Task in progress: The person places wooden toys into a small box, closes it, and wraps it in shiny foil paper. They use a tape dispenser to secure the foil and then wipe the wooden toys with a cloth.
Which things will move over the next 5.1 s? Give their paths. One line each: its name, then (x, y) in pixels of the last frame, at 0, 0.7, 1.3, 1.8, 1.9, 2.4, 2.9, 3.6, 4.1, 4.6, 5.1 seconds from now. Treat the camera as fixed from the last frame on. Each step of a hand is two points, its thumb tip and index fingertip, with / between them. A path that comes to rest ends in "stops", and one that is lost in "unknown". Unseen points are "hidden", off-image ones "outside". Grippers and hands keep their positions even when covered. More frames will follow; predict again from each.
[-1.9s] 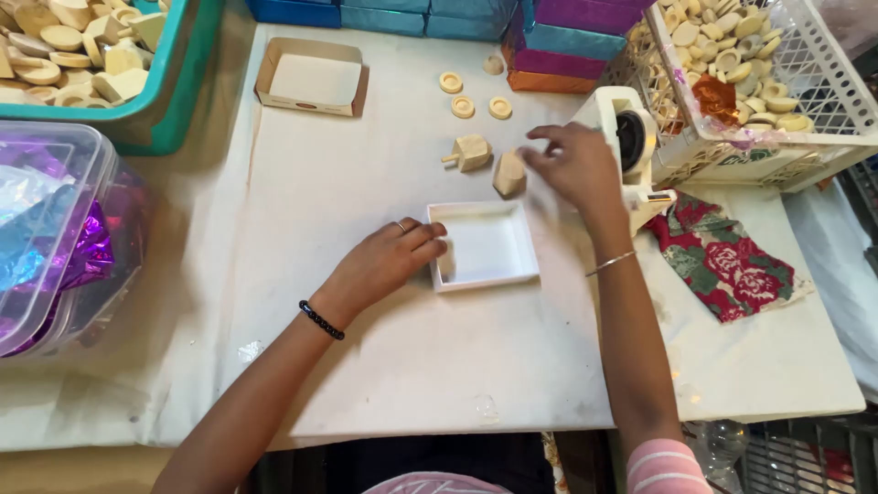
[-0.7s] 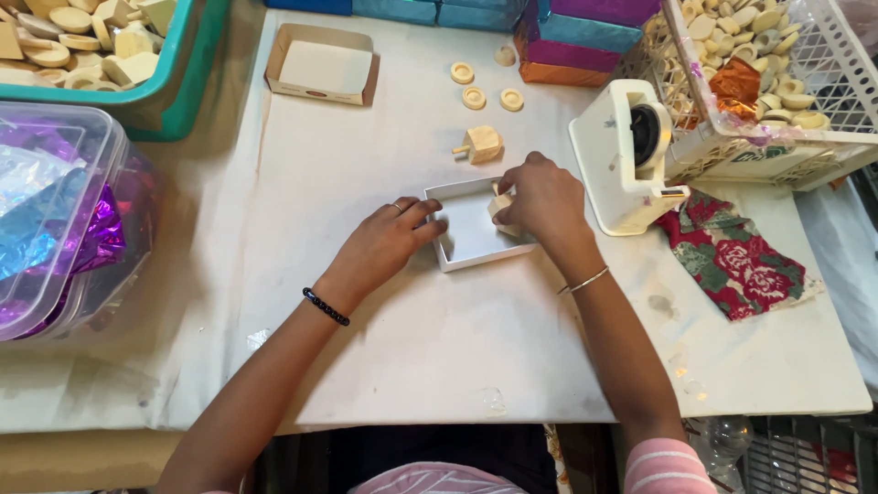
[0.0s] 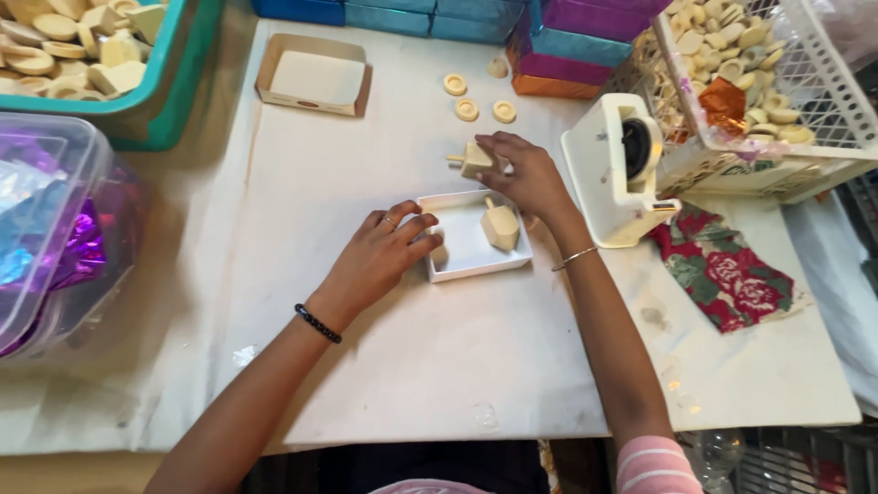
faceted wooden spinning top: (476, 159) (457, 238) (444, 238) stops
small wooden toy plate: (503, 111) (503, 111) (503, 111) (498, 115) (495, 112) hidden hidden (476, 190) (471, 191) (471, 254) (473, 259)
small wooden toy plate: (466, 108) (466, 108) (466, 108) (466, 108) (466, 108) (462, 111) (462, 109) (465, 214) (463, 216) (472, 218) (472, 218)
left hand: (398, 253)/(435, 239) (393, 232)/(428, 190) (411, 250)/(460, 229) (421, 250)/(450, 231) (421, 250)/(449, 228) (420, 249)/(447, 230) (421, 248)/(450, 226) (424, 251)/(458, 235) stops
right hand: (480, 174)/(475, 135) (478, 240)/(446, 214) (463, 220)/(456, 210) (515, 121)/(508, 106) (506, 123)/(498, 104) (483, 107)/(472, 104) (481, 113)/(471, 112) (492, 220)/(482, 216) (491, 222)/(476, 216) (515, 258)/(484, 262) (507, 257)/(477, 254)

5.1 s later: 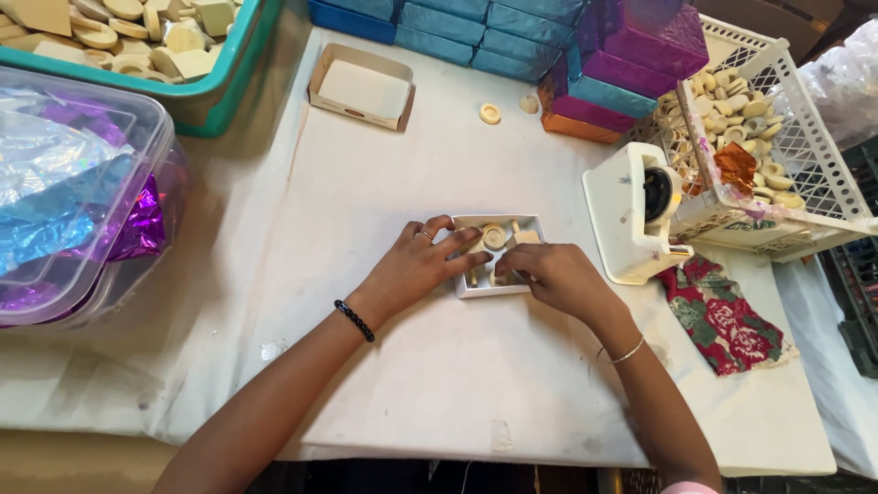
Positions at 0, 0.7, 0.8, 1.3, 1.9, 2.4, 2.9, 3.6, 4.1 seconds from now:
white cardboard box tray: (498, 255) (515, 253) (516, 254) (532, 252) (538, 247) (540, 238) (543, 221) (554, 218) (583, 258)
faceted wooden spinning top: (471, 257) (479, 254) (480, 256) (486, 256) (480, 256) (480, 252) (481, 243) (485, 243) (488, 258)
small yellowish wooden toy bowl: hidden hidden hidden hidden hidden hidden hidden (782, 115) (597, 187)
small pale pink cloth: hidden hidden hidden hidden hidden hidden hidden (766, 165) (623, 226)
left hand: (449, 266)/(485, 255) (445, 264)/(491, 252) (442, 264)/(492, 253) (448, 270)/(495, 259) (447, 275)/(492, 261) (449, 274)/(489, 261) (448, 268)/(491, 255) (452, 265)/(494, 250) (443, 257)/(497, 239)
right hand: (530, 277)/(502, 272) (610, 221)/(601, 209) (662, 191)/(660, 179) (800, 165)/(789, 149) (734, 175)/(735, 130) (736, 187)/(736, 150) (708, 181)/(713, 167) (771, 122)/(791, 118) (603, 192)/(612, 170)

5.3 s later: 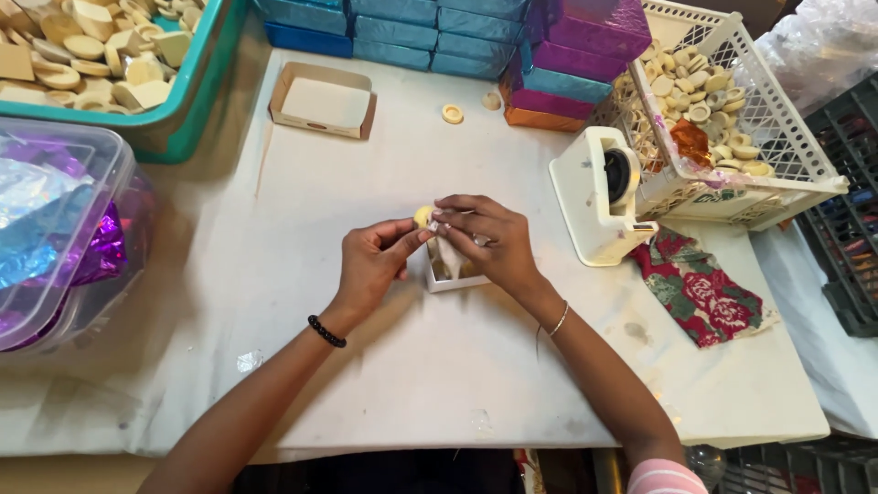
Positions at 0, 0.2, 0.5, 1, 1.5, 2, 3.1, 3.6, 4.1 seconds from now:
floral printed box lid: (321, 100) (321, 100) (321, 100) (321, 100) (321, 100) (321, 100) (336, 97) (481, 130) (490, 218)
small yellowish wooden toy bowl: (425, 217) (428, 224) (436, 224) (430, 233) (473, 238) (471, 247) (490, 252) stops
small pale pink cloth: (453, 251) (452, 256) (446, 264) (485, 246) (498, 232) hidden (566, 209) (553, 208) hidden
left hand: (424, 232)/(427, 227) (431, 241)/(429, 228) (436, 246)/(431, 220) (417, 239)/(425, 226) (385, 206)/(414, 213) (376, 202)/(410, 214) (391, 151)/(388, 133) (441, 147)/(433, 145) (425, 235)/(429, 237)
right hand: (445, 231)/(436, 216) (442, 234)/(439, 213) (448, 227)/(447, 205) (472, 240)/(448, 206) (483, 248)/(479, 218) (478, 263)/(474, 233) (531, 201)/(531, 200) (523, 197)/(523, 196) (523, 215)/(510, 185)

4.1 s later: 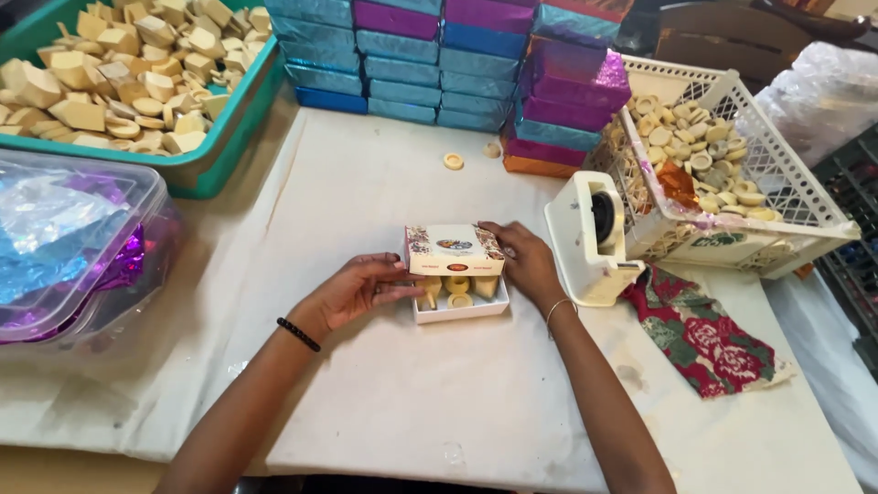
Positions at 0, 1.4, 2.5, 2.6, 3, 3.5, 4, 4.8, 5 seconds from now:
floral printed box lid: (454, 248) (447, 271) (441, 289) (444, 286) (403, 330) stops
small pale pink cloth: hidden hidden (530, 279) (530, 275) (523, 248) (520, 265) stops
clear plastic container lid: (58, 240) (58, 240) (58, 240) (58, 240) (58, 240) outside outside outside outside
blue and silver foil sheet: (52, 247) (52, 247) (52, 247) (52, 247) (52, 247) (52, 247) outside outside outside
left hand: (397, 262)/(401, 265) (413, 267)/(415, 239) (419, 281)/(411, 247) (403, 294)/(395, 260) (125, 430)/(133, 407) outside outside outside outside
right hand: (493, 251)/(481, 222) (497, 244)/(487, 236) (492, 254)/(486, 243) (494, 249)/(486, 239) (491, 221)/(490, 211) outside outside outside outside

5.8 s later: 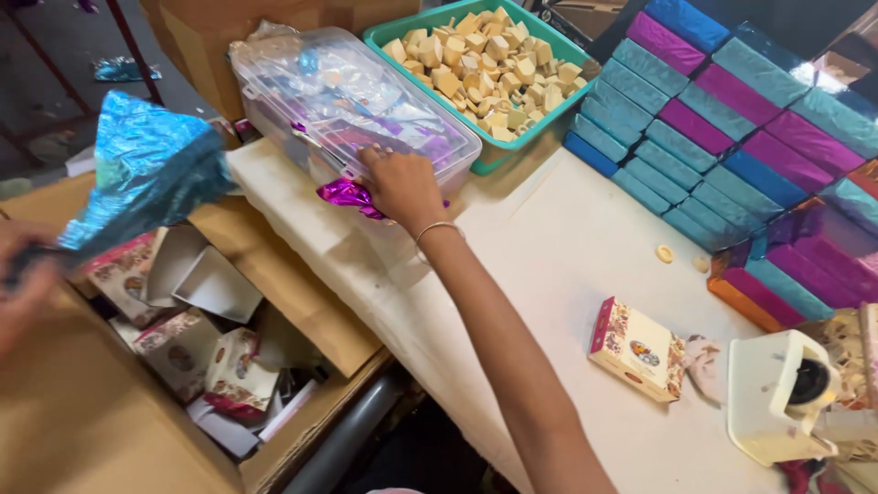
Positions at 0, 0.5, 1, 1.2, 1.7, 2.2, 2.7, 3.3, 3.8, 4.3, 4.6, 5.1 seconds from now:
floral printed box lid: (638, 350) (638, 350) (574, 299) (594, 279) (659, 255) stops
clear plastic container lid: (357, 107) (428, 119) stops
blue and silver foil sheet: (355, 201) (421, 234) (484, 265) (464, 266) (532, 322) (505, 319) (482, 310) (469, 320) (517, 299) (546, 323) (556, 332) (611, 327)
right hand: (353, 171)/(360, 146) (512, 189)/(493, 174) (550, 335)/(562, 285) (559, 320)/(571, 271) (593, 283)/(587, 255) (542, 326)/(542, 301) (541, 323)/(550, 278) (540, 324)/(548, 282) (655, 257)/(689, 232) (690, 268)/(705, 268) (693, 275)/(704, 277) (710, 258)/(720, 269)

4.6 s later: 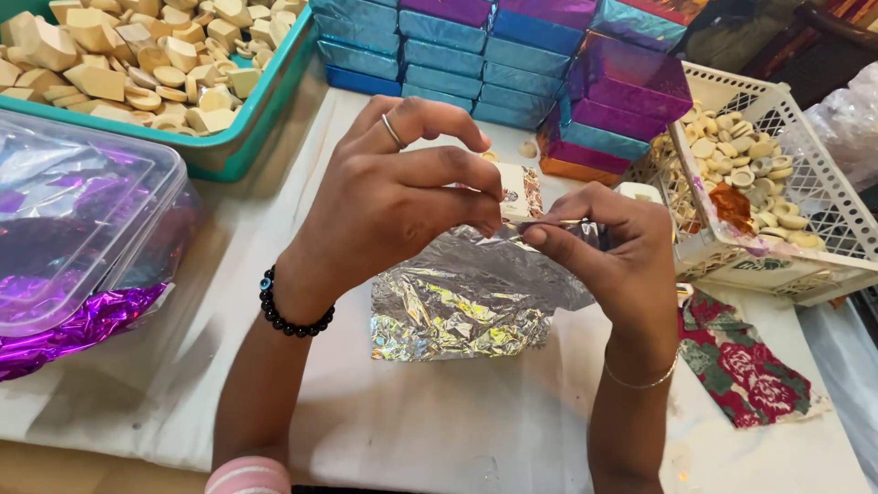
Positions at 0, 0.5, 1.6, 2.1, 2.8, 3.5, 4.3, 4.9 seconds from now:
floral printed box lid: (519, 192) (519, 192) (519, 192) (519, 192) (519, 192) (519, 192) (519, 192) (513, 173)
blue and silver foil sheet: (466, 285) (504, 248) (429, 262) (444, 242) (469, 179) (469, 283) (411, 209) (405, 265)
left hand: (485, 225)/(486, 222) (505, 204)/(504, 179) (250, 41)/(244, 40) (218, 106)/(219, 97) (220, 125)/(209, 122) (384, 267)/(395, 233) (312, 139)/(349, 106) (523, 337)/(531, 340)
right hand: (529, 236)/(542, 229) (533, 214)/(549, 227) (533, 229)/(531, 247) (530, 221)/(542, 242) (532, 216)/(543, 235) (599, 298)/(614, 284) (512, 273)/(508, 247) (503, 217)/(491, 185)

